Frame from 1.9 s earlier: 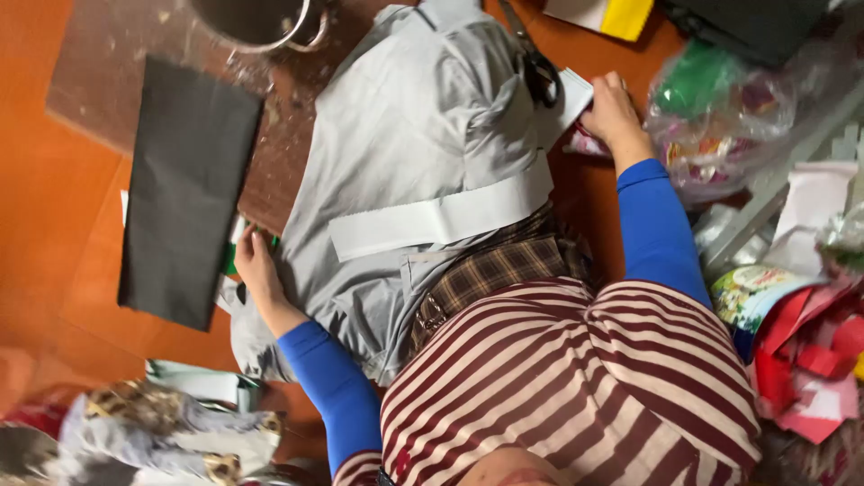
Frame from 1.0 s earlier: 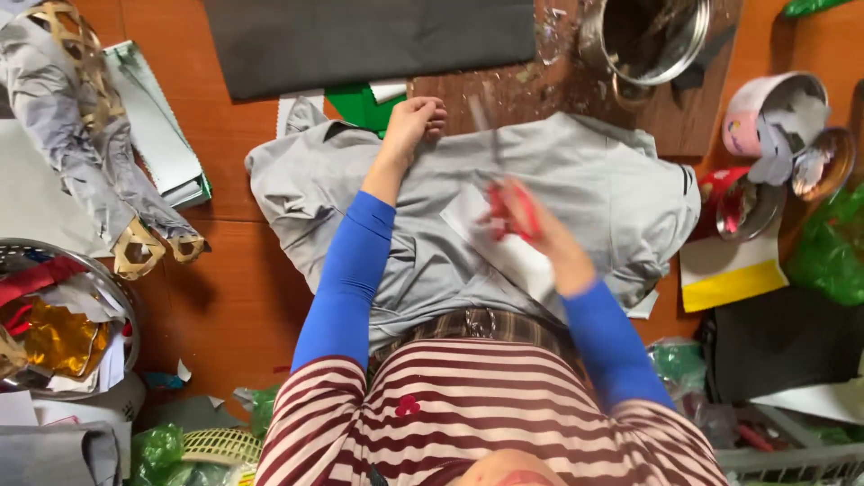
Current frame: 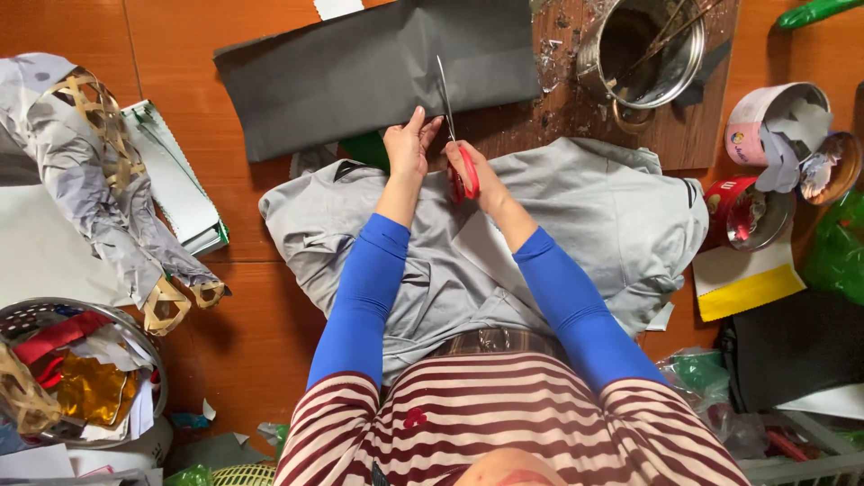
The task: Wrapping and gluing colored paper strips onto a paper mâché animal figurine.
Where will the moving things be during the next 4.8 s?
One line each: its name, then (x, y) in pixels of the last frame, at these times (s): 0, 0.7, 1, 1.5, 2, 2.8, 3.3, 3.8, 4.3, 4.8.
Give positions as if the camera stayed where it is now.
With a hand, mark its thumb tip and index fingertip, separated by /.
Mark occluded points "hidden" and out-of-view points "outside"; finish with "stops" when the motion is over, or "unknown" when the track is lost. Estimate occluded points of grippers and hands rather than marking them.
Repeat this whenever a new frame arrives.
folded black paper sheets: (381, 74) (397, 76) (400, 75) (404, 86) (411, 79) (425, 73) (432, 82) (440, 83) (440, 84) (441, 76)
red-handled scissors: (454, 142) (464, 132) (466, 106) (460, 108) (528, 102) (463, 207) (464, 177) (457, 170) (459, 173) (455, 131)
left hand: (419, 107)/(421, 110) (423, 110)/(422, 108) (425, 113)/(422, 109) (427, 119)/(423, 115) (390, 110)/(397, 107) (419, 114)/(419, 113) (423, 115)/(426, 126) (437, 121)/(437, 134) (423, 114)/(426, 126) (431, 112)/(434, 124)
right hand: (448, 143)/(446, 159) (455, 129)/(453, 150) (462, 102)/(454, 124) (447, 105)/(455, 121) (510, 126)/(518, 111) (467, 210)/(448, 220) (465, 174)/(445, 189) (457, 167)/(440, 184) (455, 172)/(448, 193) (449, 124)/(446, 150)

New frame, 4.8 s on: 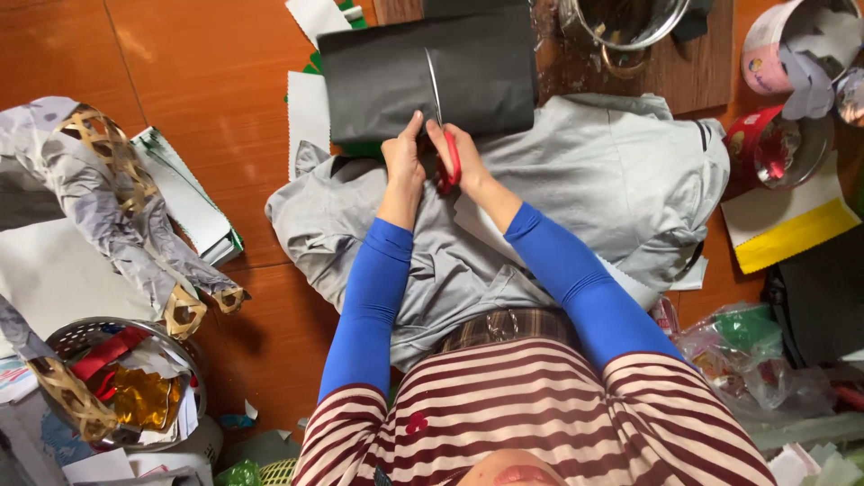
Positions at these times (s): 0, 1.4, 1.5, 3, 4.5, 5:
folded black paper sheets: (427, 78) (471, 57) (466, 57) (406, 125) (398, 86) (355, 102)
red-handled scissors: (440, 127) (526, 71) (522, 69) (510, 122) (546, 106) (526, 75)
left hand: (418, 113)/(424, 124) (471, 146)/(475, 146) (454, 96)/(451, 80) (379, 104)/(381, 72) (382, 128)/(366, 104) (341, 148)/(346, 140)
right hand: (432, 120)/(434, 147) (510, 94)/(518, 91) (508, 95)/(519, 91) (509, 141)/(519, 123) (544, 120)/(556, 108) (531, 107)/(535, 68)

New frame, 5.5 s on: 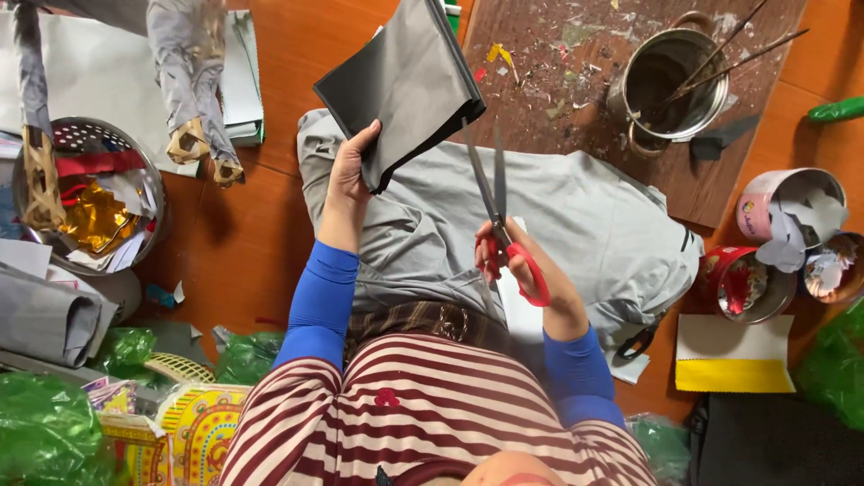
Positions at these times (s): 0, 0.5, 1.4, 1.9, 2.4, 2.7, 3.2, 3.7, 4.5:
folded black paper sheets: (401, 92) (393, 98) (414, 115) (427, 143) (397, 110) (352, 85) (353, 87) (353, 88) (388, 110)
red-handled scissors: (499, 227) (501, 222) (494, 208) (498, 190) (523, 184) (481, 230) (478, 228) (482, 225) (479, 220)
left hand: (375, 124)/(384, 117) (366, 128)/(371, 115) (381, 140)/(375, 114) (389, 154)/(384, 128) (374, 142)/(364, 112) (336, 121)/(331, 104) (335, 122)/(332, 108) (336, 123)/(332, 108) (361, 138)/(352, 115)
right hand: (526, 266)/(479, 235) (533, 244)/(478, 230) (527, 219)/(476, 219) (530, 201)/(470, 196) (553, 207)/(498, 196) (510, 263)/(459, 236) (506, 258)/(456, 236) (509, 256)/(459, 234) (511, 236)/(465, 237)

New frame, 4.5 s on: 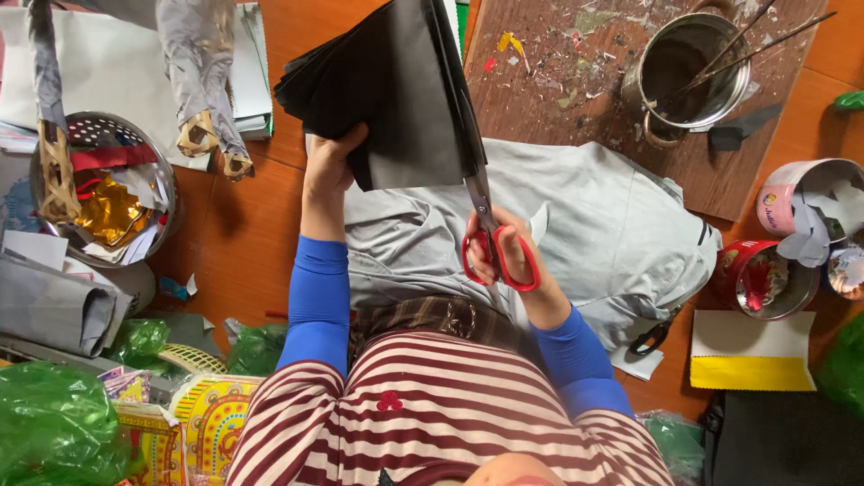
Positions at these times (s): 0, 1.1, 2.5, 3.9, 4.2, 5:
folded black paper sheets: (391, 97) (432, 146) (355, 83) (442, 140) (440, 155) (458, 176)
red-handled scissors: (485, 213) (503, 197) (482, 226) (496, 184) (521, 163) (541, 143)
left hand: (364, 127)/(354, 102) (398, 154)/(396, 129) (343, 115)/(336, 92) (399, 158)/(401, 136) (399, 165)/(402, 148) (410, 169)/(417, 143)
right hand: (517, 231)/(469, 230) (534, 206)/(473, 185) (498, 250)/(457, 231) (537, 192)/(485, 200) (565, 178)/(511, 185) (487, 176)/(516, 142)

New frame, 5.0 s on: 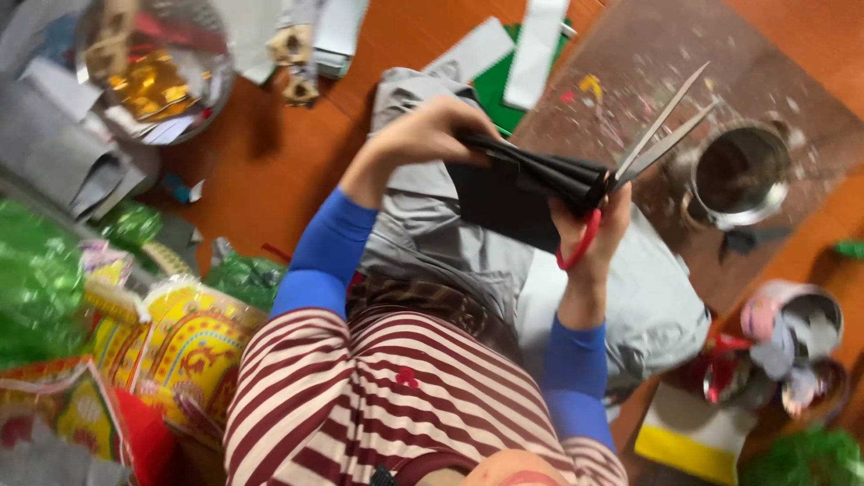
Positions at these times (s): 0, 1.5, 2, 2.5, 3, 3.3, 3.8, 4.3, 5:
folded black paper sheets: (524, 186) (519, 197) (534, 215) (527, 230) (526, 205) (533, 159) (508, 161) (516, 189) (527, 228)
red-handled scissors: (614, 182) (586, 302) (582, 292) (579, 283) (592, 263) (657, 313) (617, 312) (585, 292) (577, 274)
left hand: (480, 164)/(497, 143) (491, 178)/(504, 165) (516, 192)/(532, 183) (524, 206)/(528, 194) (522, 193)/(537, 182) (496, 137)/(506, 116) (475, 138)/(485, 110) (488, 167)/(495, 153) (517, 202)/(517, 184)
right hand: (550, 195)/(591, 174) (597, 336)/(565, 320) (593, 329)/(558, 303) (593, 305)/(550, 290) (606, 297)/(561, 273) (665, 358)/(614, 305) (621, 364)/(586, 317) (602, 330)/(562, 315) (588, 304)/(550, 294)

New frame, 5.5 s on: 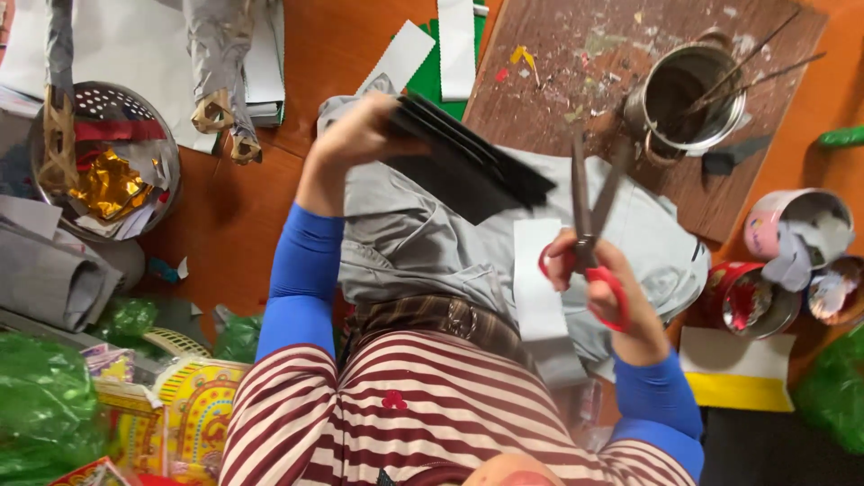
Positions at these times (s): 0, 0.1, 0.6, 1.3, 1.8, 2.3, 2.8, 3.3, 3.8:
folded black paper sheets: (466, 162) (446, 156) (410, 155) (443, 190) (466, 200) (466, 214) (471, 239) (496, 184) (495, 196)
red-handled scissors: (587, 251) (593, 266) (576, 272) (550, 271) (549, 273) (534, 257) (541, 242) (808, 300) (752, 278)
left hand: (425, 163)/(430, 147) (410, 148)/(415, 122) (374, 144)/(372, 116) (417, 173)/(423, 158) (437, 178)/(441, 166) (460, 192)/(462, 177) (466, 219)/(477, 206) (456, 168)/(461, 151) (464, 180)/(470, 168)
right hand: (605, 293)/(554, 256) (613, 305)/(564, 263) (588, 319)/(553, 285) (576, 318)/(527, 295) (552, 292)/(527, 290) (562, 280)/(514, 276) (559, 268)/(523, 266) (773, 319)/(806, 305) (749, 268)/(769, 260)

